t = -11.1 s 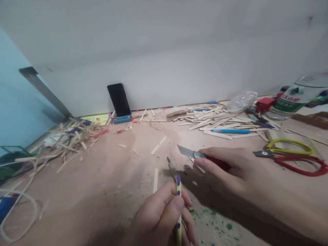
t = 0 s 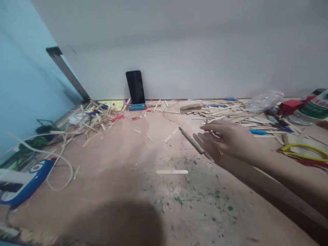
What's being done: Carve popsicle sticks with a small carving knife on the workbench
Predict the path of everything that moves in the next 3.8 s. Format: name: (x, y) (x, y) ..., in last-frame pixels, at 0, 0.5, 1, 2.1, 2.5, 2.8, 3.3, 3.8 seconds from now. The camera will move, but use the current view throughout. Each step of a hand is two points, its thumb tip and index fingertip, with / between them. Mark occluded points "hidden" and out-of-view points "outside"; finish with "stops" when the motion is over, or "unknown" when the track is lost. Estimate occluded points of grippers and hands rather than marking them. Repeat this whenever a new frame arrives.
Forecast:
yellow pencil with purple spots: (216, 135) (215, 138) (213, 143) stops
wooden-handled carving knife: (192, 141) (193, 136) (219, 142) (213, 172) (212, 173) (218, 178) (223, 182) (224, 182)
wooden popsicle stick: (172, 172) (172, 172) (172, 172) (187, 191) (186, 189) stops
right hand: (198, 136)/(198, 130) (190, 140)/(193, 136) (212, 140)/(203, 136) (185, 169)/(193, 181) (186, 170)/(196, 182) (190, 173)/(196, 185) (194, 174)/(200, 190) (194, 173)/(204, 191)

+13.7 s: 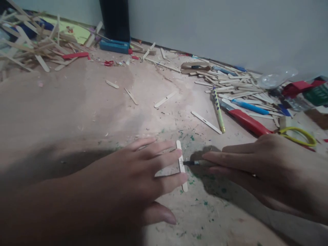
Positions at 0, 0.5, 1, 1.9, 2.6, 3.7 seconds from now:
wooden-handled carving knife: hidden hidden (209, 162) (206, 164) (197, 163) (194, 164)
wooden popsicle stick: (182, 166) (182, 165) (180, 166) (178, 162) (170, 165) (170, 163)
left hand: (172, 220)/(186, 177) (173, 216)/(186, 176) (173, 208)/(179, 176) (161, 162)/(157, 174) (152, 160)/(159, 177) (154, 160)/(155, 175)

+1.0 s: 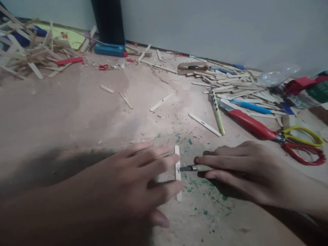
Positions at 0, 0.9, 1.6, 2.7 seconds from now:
wooden-handled carving knife: (208, 168) (204, 171) (194, 170) (192, 171)
wooden popsicle stick: (178, 172) (174, 169) (166, 172) (167, 169)
left hand: (170, 219)/(177, 183) (155, 170)/(153, 182) (148, 167)/(155, 185) (150, 167)/(152, 183)
right hand: (205, 169)/(194, 174) (216, 175)/(184, 164) (206, 173)/(176, 167) (203, 175)/(182, 169)

